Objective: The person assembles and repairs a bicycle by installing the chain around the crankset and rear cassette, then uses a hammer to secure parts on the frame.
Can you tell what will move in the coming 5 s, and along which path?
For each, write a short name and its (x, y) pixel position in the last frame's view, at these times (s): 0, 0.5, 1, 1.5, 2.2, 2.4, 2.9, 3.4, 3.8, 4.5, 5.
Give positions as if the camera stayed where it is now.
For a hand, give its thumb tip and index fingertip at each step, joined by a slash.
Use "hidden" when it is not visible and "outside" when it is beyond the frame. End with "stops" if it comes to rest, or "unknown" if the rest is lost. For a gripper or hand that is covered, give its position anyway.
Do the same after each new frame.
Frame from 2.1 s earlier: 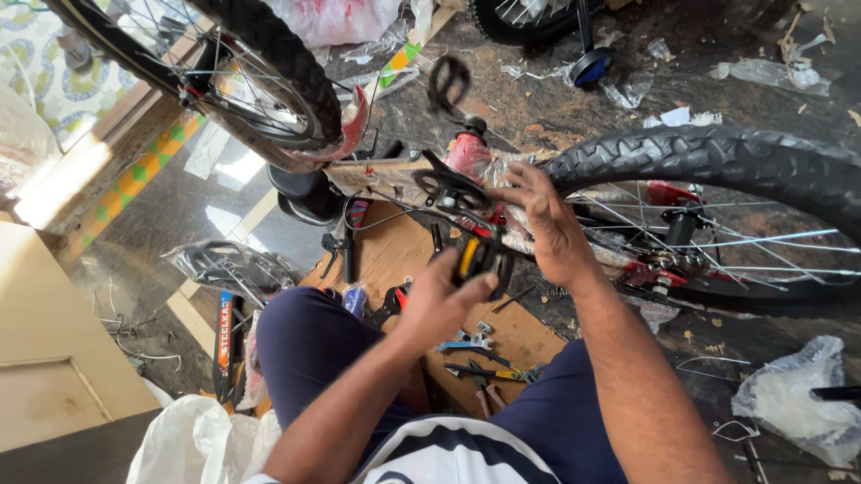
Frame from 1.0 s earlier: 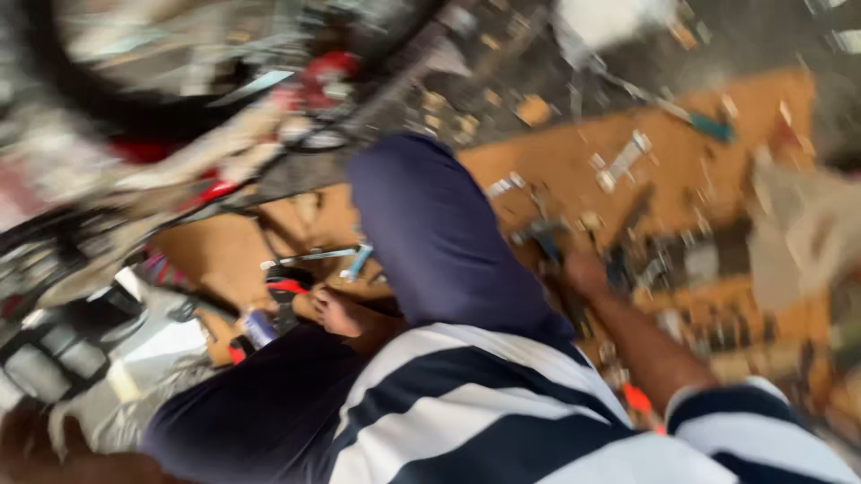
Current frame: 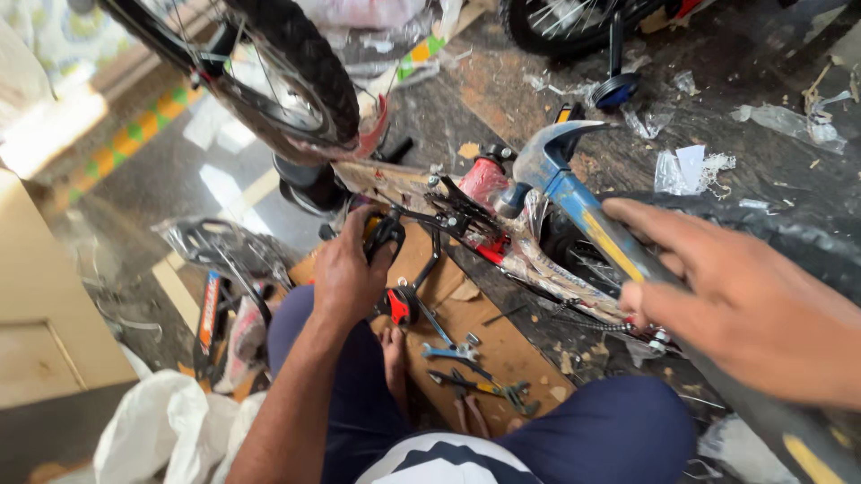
claw hammer with blue, yellow and gray handle: (652, 282) (608, 289) (611, 285) (612, 285) (609, 282) (612, 280) (624, 265) (640, 259) (640, 251) (610, 279) (607, 280)
black pedal with yellow reflector on crank: (382, 235) (394, 232) (432, 262) (438, 242) (475, 265) (435, 246) (415, 240) (415, 246) (408, 244) (409, 240) (385, 236)
left hand: (392, 246)/(374, 207) (402, 240)/(386, 210) (442, 269)/(426, 252) (451, 250)/(428, 229) (488, 269)/(464, 272) (447, 239)/(426, 238) (421, 236)/(402, 228) (423, 238)/(404, 232) (416, 238)/(397, 232) (423, 244)/(395, 218) (398, 248)/(377, 236)
right hand: (623, 289)/(620, 199) (583, 272)/(570, 218) (585, 270)/(576, 220) (584, 270)/(577, 221) (584, 267)/(577, 220) (590, 266)/(580, 218) (605, 259)/(595, 200) (609, 240)/(584, 189) (610, 233)/(594, 181) (581, 258)/(563, 216) (581, 261)/(567, 220)

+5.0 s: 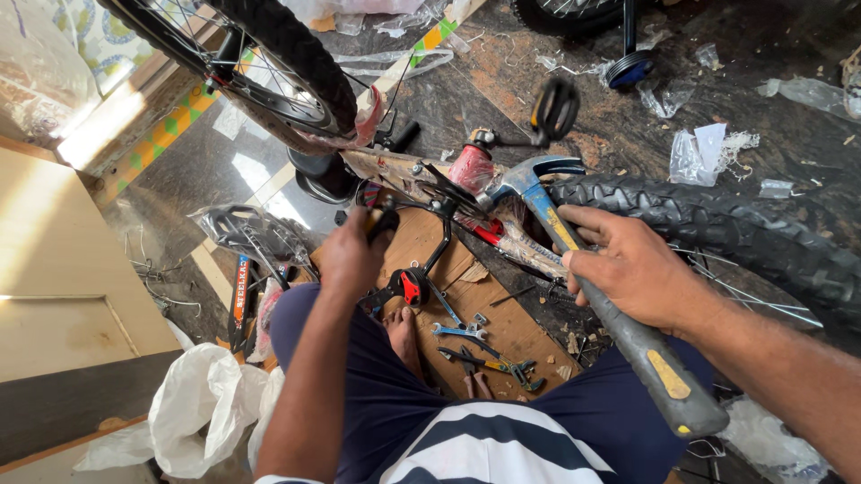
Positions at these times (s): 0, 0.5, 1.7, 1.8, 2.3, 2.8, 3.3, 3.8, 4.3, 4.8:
claw hammer with blue, yellow and gray handle: (592, 280) (595, 282) (600, 283) (599, 280) (615, 279) (640, 241) (637, 212) (622, 269) (603, 266) (604, 271)
black pedal with yellow reflector on crank: (379, 223) (477, 279) (403, 237) (426, 245) (449, 260) (454, 268) (450, 268) (451, 261) (458, 261) (400, 227)
left hand: (391, 236)/(372, 223) (484, 286)/(460, 283) (412, 240)/(390, 229) (431, 253)/(410, 247) (462, 253)/(453, 237) (467, 257)/(459, 243) (466, 257)/(458, 243) (468, 259)/(450, 236) (475, 272)/(459, 258) (411, 229)/(403, 219)
right hand: (563, 260)/(556, 214) (567, 260)/(562, 216) (574, 262)/(567, 217) (574, 261)/(567, 216) (583, 254)/(575, 207) (614, 217)/(597, 161) (610, 208)/(601, 152) (585, 241)/(573, 184) (573, 243)/(558, 200) (570, 242)/(559, 203)

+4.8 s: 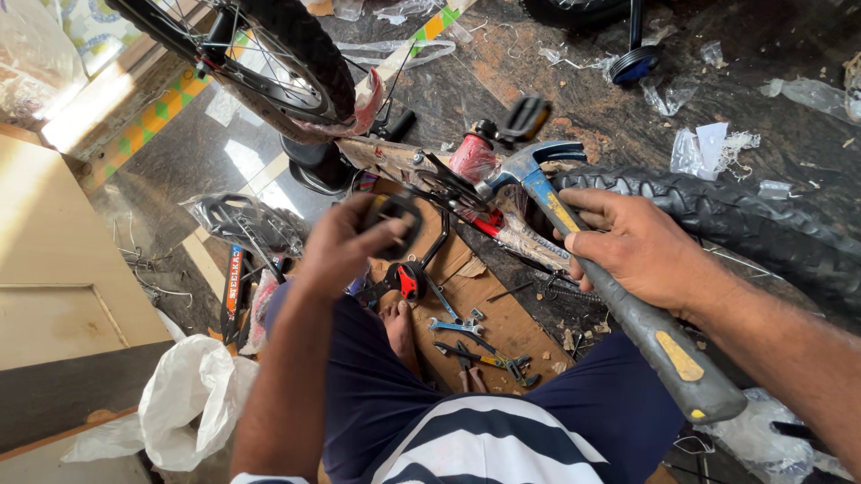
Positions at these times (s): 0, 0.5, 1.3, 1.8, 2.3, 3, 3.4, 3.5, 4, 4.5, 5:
claw hammer with blue, yellow and gray handle: (597, 269) (589, 269) (567, 429) (510, 350) (502, 344) stops
black pedal with yellow reflector on crank: (391, 225) (472, 272) (416, 287) stops
bicycle chain: (572, 290) (572, 290) (572, 290) (572, 290) (572, 290) (510, 284) (538, 280) (535, 270) (551, 290) (552, 294) (563, 259)
left hand: (404, 226)/(397, 215) (474, 275)/(460, 265) (379, 233)/(373, 211) (358, 250)/(348, 236) (471, 313)/(467, 296) (416, 256)/(399, 223) (433, 261)/(437, 238) (427, 238)/(432, 219) (434, 232)/(437, 213) (429, 220)/(438, 206) (445, 229)/(443, 212)
right hand: (564, 240)/(554, 200) (558, 241)/(548, 200) (549, 422)/(520, 364) (513, 350)/(513, 340) (517, 300)/(517, 309) (501, 326)/(533, 282) (511, 331)/(511, 317) (501, 337)/(504, 329) (535, 373)/(531, 359) (527, 345)/(550, 325) (532, 294)/(572, 256)

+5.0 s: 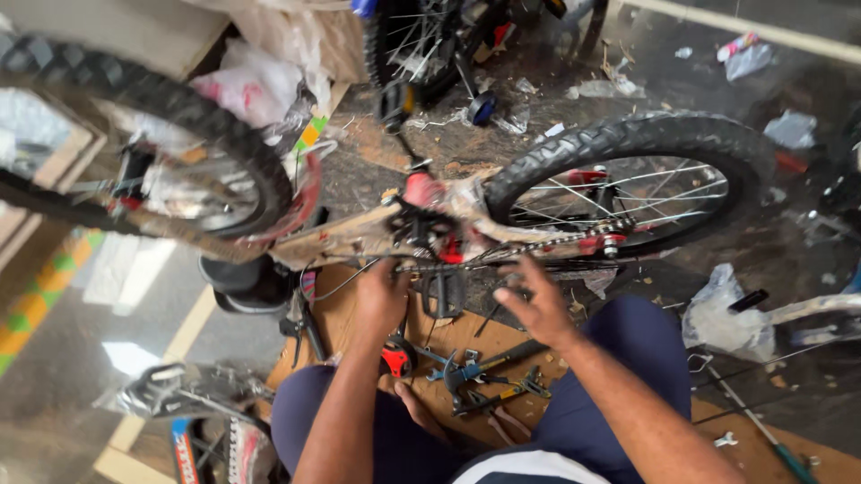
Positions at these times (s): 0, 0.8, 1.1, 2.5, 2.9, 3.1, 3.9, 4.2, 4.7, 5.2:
bicycle chain: (511, 251) (492, 255) (492, 257) (502, 242) (499, 239) (496, 243) (503, 234) (505, 236) (502, 238) (501, 225)
left hand: (408, 274)/(401, 262) (383, 242)/(381, 240) (390, 243)/(385, 243) (402, 231)/(390, 222) (394, 231)/(384, 218) (390, 236)/(375, 227) (393, 242)/(379, 227) (394, 241)/(379, 226) (390, 241)/(376, 225) (381, 237)/(374, 221)
right hand: (503, 290)/(515, 249) (453, 279)/(459, 280) (452, 285)/(466, 259) (459, 249)/(464, 231) (453, 235)/(458, 212) (451, 233)/(456, 211) (636, 240)/(632, 226) (645, 253)/(646, 236) (624, 267)/(633, 243) (621, 266)/(626, 257)

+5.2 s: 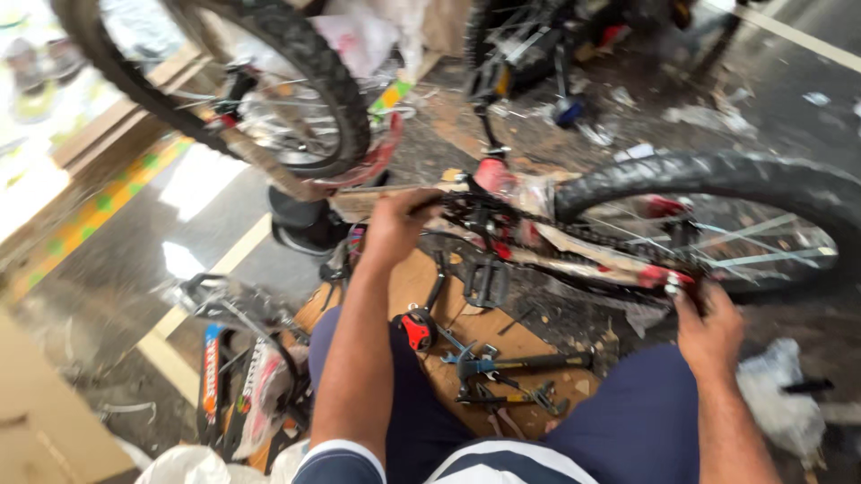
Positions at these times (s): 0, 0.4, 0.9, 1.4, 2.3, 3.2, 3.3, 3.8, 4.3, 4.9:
black pedal with yellow reflector on crank: (487, 282) (487, 282) (487, 282) (487, 282) (485, 290) (516, 278) (511, 279) (469, 276) stops
bicycle chain: (558, 226) (550, 232) (533, 200) (536, 209) (558, 230) (564, 229) (562, 225) (559, 223) (564, 225) (567, 229)
left hand: (438, 210)/(435, 193) (433, 194)/(431, 185) (438, 193)/(436, 181) (440, 195)/(440, 184) (444, 219)/(434, 204) (445, 215)/(436, 199) (442, 213)/(433, 198) (436, 214)/(426, 198) (438, 216)/(433, 198) (452, 215)/(435, 188)
right hand: (677, 296)/(685, 288) (611, 268)/(619, 256) (531, 207)/(526, 190) (504, 199)/(514, 185) (473, 290)/(490, 281) (502, 280)/(510, 268) (495, 281)/(505, 270) (455, 281)/(470, 272) stops

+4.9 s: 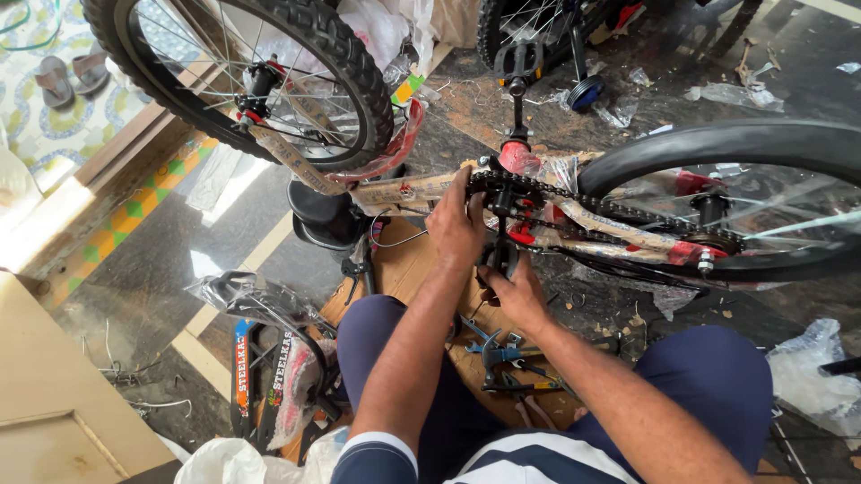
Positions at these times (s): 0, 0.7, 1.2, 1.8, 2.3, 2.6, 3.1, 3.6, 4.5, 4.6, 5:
black pedal with yellow reflector on crank: (498, 262) (495, 264) (494, 264) (491, 259) (481, 253) (477, 253) (477, 253) (477, 256) (476, 264) stops
left hand: (479, 194)/(462, 168) (479, 196)/(460, 181) (466, 201)/(459, 183) (467, 198)/(461, 184) (483, 189)/(467, 164) (478, 188)/(464, 166) (465, 195)/(463, 174) (471, 200)/(465, 188) (471, 207)/(459, 196) (471, 209)/(458, 193) (471, 207)/(459, 200)
right hand: (484, 269)/(499, 254) (480, 271)/(496, 259) (478, 266)/(500, 254) (477, 262)/(491, 250) (464, 262)/(474, 255) (459, 261)/(471, 253) (464, 259)/(472, 252) (467, 259)/(475, 255) (508, 223)/(502, 219) (506, 223)/(504, 218) (503, 228)/(505, 224)

